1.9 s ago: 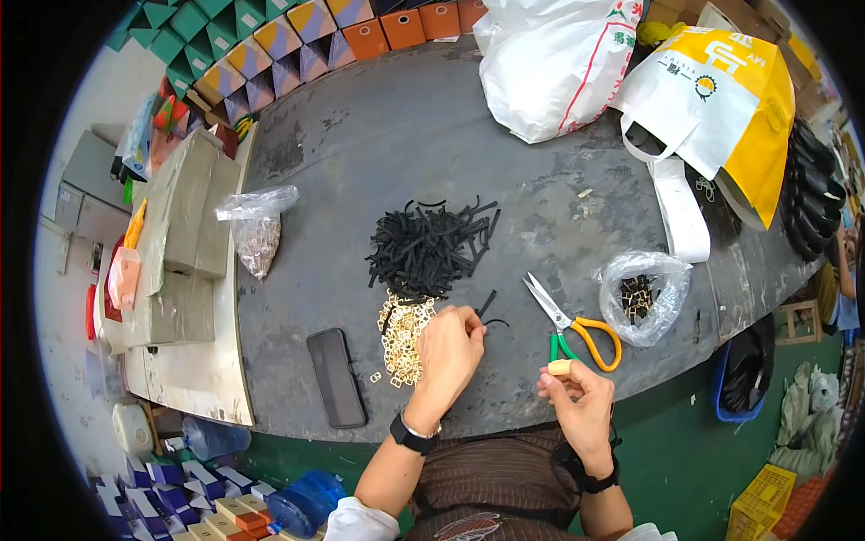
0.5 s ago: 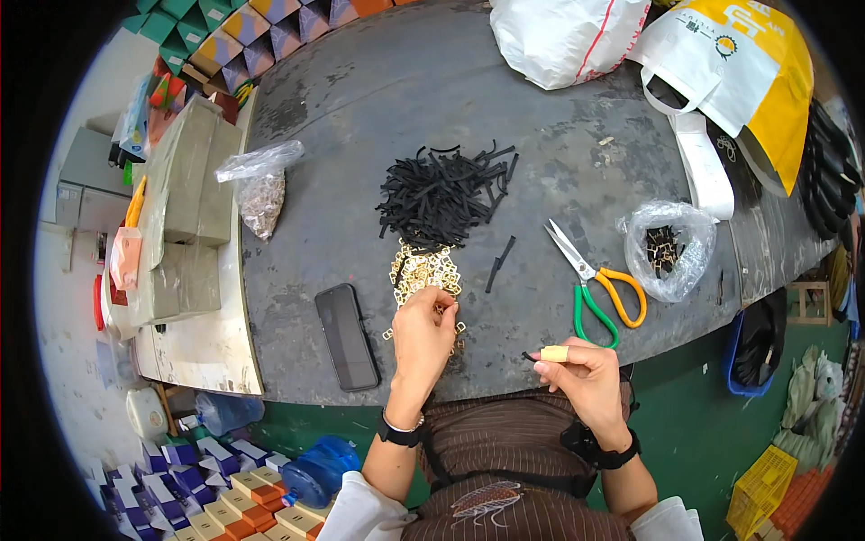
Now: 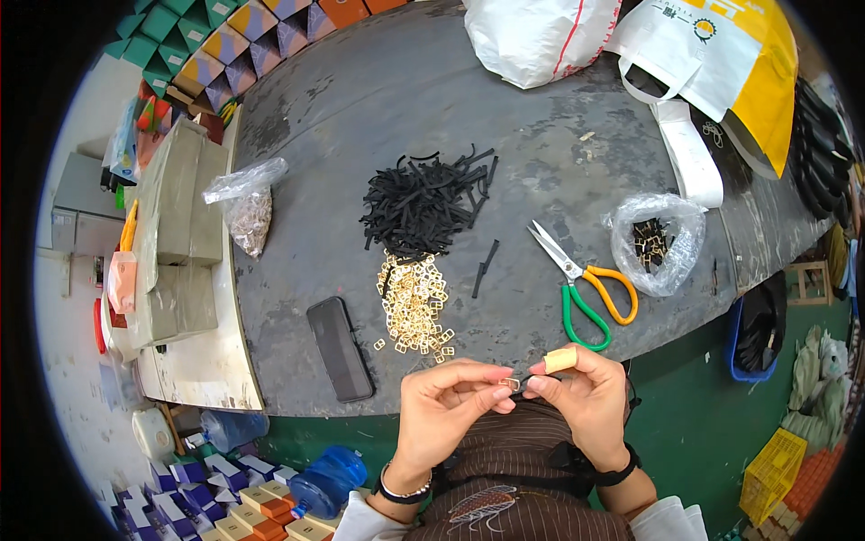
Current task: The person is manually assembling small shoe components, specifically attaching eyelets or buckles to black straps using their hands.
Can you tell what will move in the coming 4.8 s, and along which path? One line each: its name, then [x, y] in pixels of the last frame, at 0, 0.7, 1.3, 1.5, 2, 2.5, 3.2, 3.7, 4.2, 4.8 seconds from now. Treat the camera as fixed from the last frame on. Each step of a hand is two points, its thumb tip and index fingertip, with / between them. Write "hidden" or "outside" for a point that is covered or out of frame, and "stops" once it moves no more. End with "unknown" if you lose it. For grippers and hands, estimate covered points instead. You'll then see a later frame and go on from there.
black strap: [526, 384] [524, 401] [516, 400] [517, 403] [526, 393] [524, 391] [523, 391] [519, 389] [521, 390] [527, 388]
small gold buckle: [511, 385] [526, 401] [525, 399] [518, 400] [521, 390] stops
left hand: [504, 388]/[507, 370] [509, 405]/[518, 385] [513, 405]/[518, 386] [510, 405]/[522, 383] [513, 387]/[517, 373] [509, 387]/[510, 375] [507, 391]/[509, 379] [511, 390]/[515, 373] [508, 392]/[511, 382] [508, 390]/[514, 382]
right hand: [533, 381]/[534, 364] [533, 402]/[526, 387] [535, 397]/[536, 367] [532, 396]/[533, 366] [535, 388]/[535, 363] [545, 384]/[533, 360] [542, 391]/[537, 361] [532, 391]/[531, 380] [533, 393]/[528, 380] [533, 396]/[529, 372]

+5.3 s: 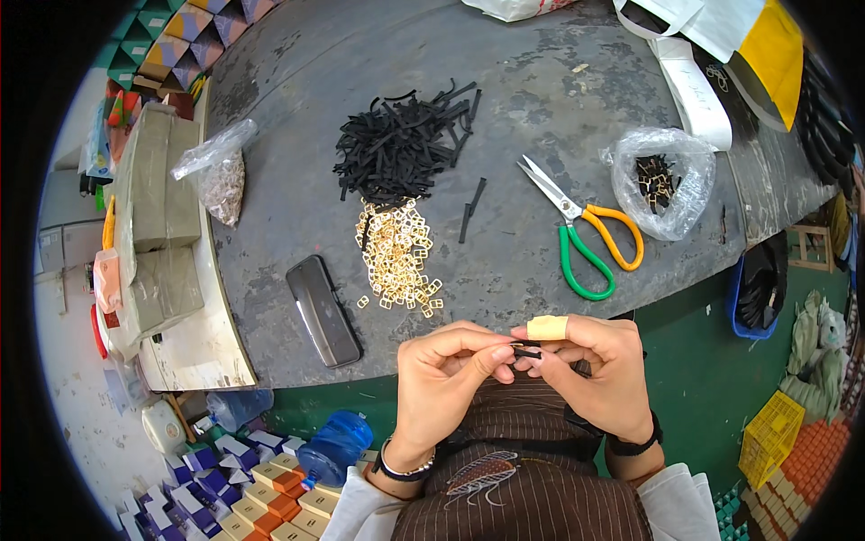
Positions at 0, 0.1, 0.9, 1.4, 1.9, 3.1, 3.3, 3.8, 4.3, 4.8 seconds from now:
black strap: [524, 349] [525, 350] [522, 331] [523, 332] [520, 336] [511, 344] [525, 353] [533, 369] [543, 374] [533, 362]
small gold buckle: [518, 339] [518, 338] [522, 331] [523, 335] [519, 334] [524, 340] [529, 341] [537, 366] [540, 358] [533, 361]
left hand: [504, 349]/[510, 341] [505, 349]/[512, 340] [515, 339]/[525, 322] [512, 337]/[522, 323] [510, 343]/[523, 328] [491, 354]/[495, 345] [509, 361]/[513, 346] [502, 391]/[523, 380] [509, 371]/[513, 354] [518, 374]/[528, 360]
right hand: [539, 354]/[529, 330] [536, 353]/[527, 328] [536, 330]/[532, 317] [529, 339]/[528, 322] [526, 330]/[526, 319] [524, 345]/[533, 357] [529, 344]/[536, 355] [532, 371]/[541, 373] [544, 360]/[548, 362] [534, 367]/[545, 368]

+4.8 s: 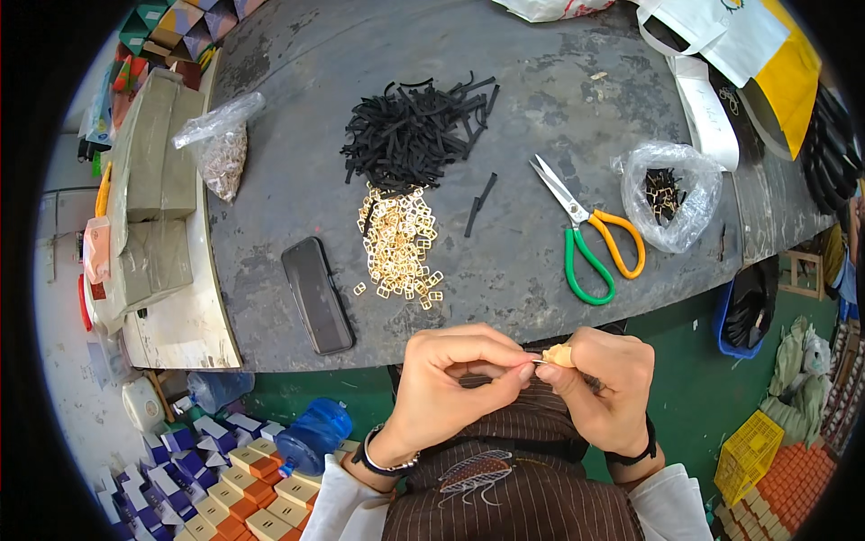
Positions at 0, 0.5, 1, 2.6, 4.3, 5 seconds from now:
black strap: [538, 361] [533, 330] [539, 321] [539, 346] [570, 302] [673, 280]
small gold buckle: [538, 360] [525, 331] [530, 328] [543, 349] hidden [673, 280]
left hand: [521, 372]/[533, 359] [512, 343]/[515, 332] [519, 341]/[516, 324] [540, 357]/[527, 357] [563, 311]/[556, 351] [501, 336]/[507, 387]
right hand: [539, 366]/[550, 368] [544, 326]/[546, 330] [536, 350]/[536, 328] [554, 330]/[544, 329] [573, 283]/[568, 287] [696, 263]/[679, 270]

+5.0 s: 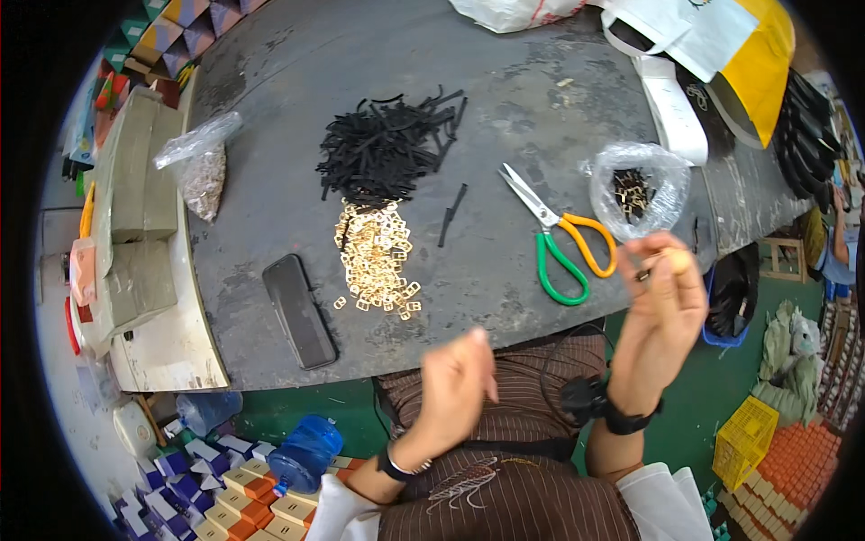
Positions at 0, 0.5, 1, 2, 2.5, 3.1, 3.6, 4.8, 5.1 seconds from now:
black strap: [643, 275] [575, 326] [561, 319] [542, 314] [541, 319] [541, 318] [533, 328] [526, 317] [525, 314]
small gold buckle: [643, 275] [576, 323] [561, 319] [542, 314] [541, 318] [542, 319] [532, 331] [526, 318] [525, 314]
left hand: [480, 340]/[489, 389] [556, 331]/[559, 304] [553, 332]/[548, 312] [531, 327]/[537, 303] [525, 324]/[535, 312] [529, 329]/[541, 304] [522, 336]/[532, 320] [517, 318]/[519, 309] [512, 315]/[519, 302]
right hand: [665, 256]/[649, 264] [590, 298]/[573, 316] [580, 294]/[558, 295] [547, 323]/[548, 298] [538, 328]/[544, 322] [548, 322]/[548, 311] [544, 323]/[541, 320] [535, 320]/[537, 312] [536, 312]/[533, 298]

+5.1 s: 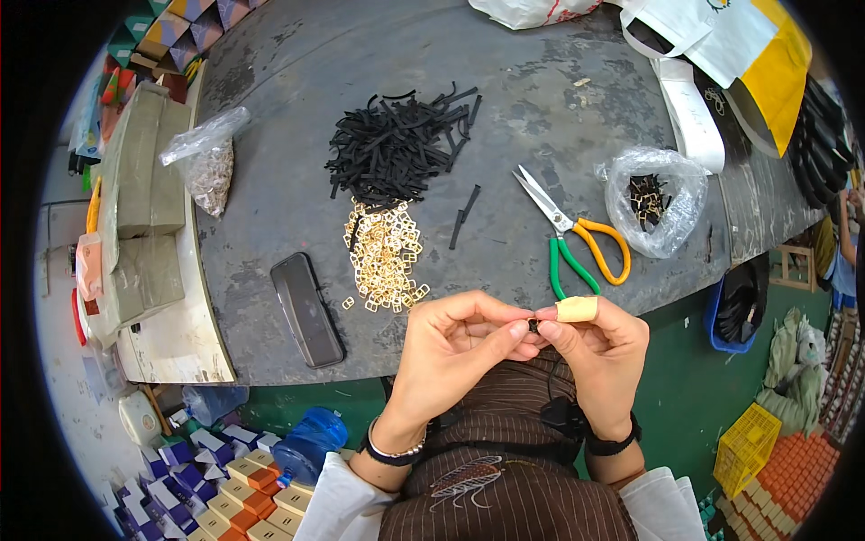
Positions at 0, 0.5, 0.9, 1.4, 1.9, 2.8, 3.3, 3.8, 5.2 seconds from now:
black strap: [534, 326] [532, 335] [531, 342] [530, 349] [530, 344] [523, 348] hidden hidden hidden
small gold buckle: [534, 326] [532, 335] [531, 342] [530, 349] [528, 348] [523, 348] hidden hidden hidden
left hand: [521, 327]/[529, 313] [519, 336]/[526, 329] [517, 343]/[525, 336] [518, 351]/[523, 343] [521, 348]/[523, 341] [513, 357]/[514, 336] [513, 361]/[526, 334] [512, 371]/[519, 345] outside
right hand: [546, 324]/[543, 309] [544, 331]/[539, 316] [541, 337]/[537, 323] [540, 342]/[536, 331] [539, 341]/[538, 332] [542, 342]/[527, 334] [523, 348]/[518, 341] [522, 353]/[528, 349] [533, 263]/[524, 250]

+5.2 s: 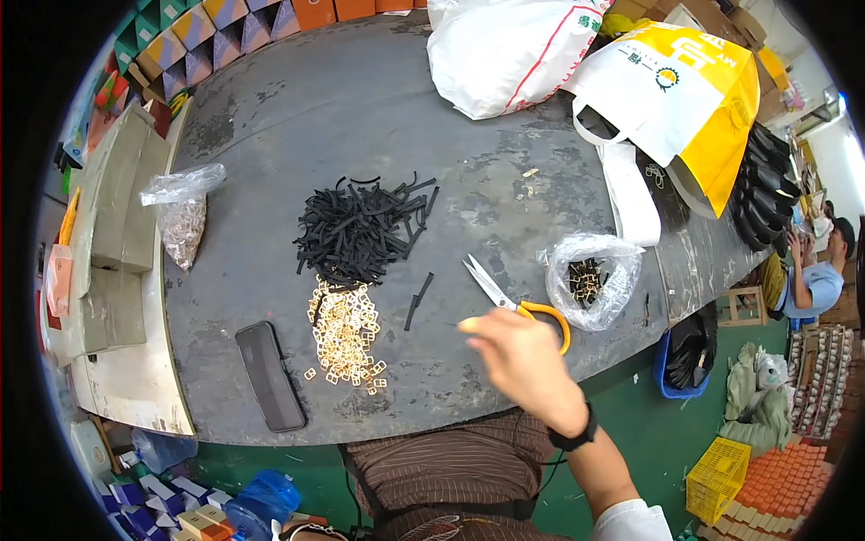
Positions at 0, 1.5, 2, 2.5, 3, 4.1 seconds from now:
black strap: [411, 314] [468, 380] [458, 387] [461, 381] [462, 411] [465, 426]
small gold buckle: hidden hidden hidden hidden [445, 410] [454, 426]
left hand: outside [373, 334]/[362, 324] [370, 337]/[362, 334] [389, 334]/[388, 330] [437, 411]/[444, 397] [445, 433]/[452, 414]
right hand: [483, 343]/[475, 331] [477, 380]/[467, 374] [469, 388]/[465, 383] [471, 383]/[470, 380] [471, 408]/[470, 409] [477, 421]/[459, 412]

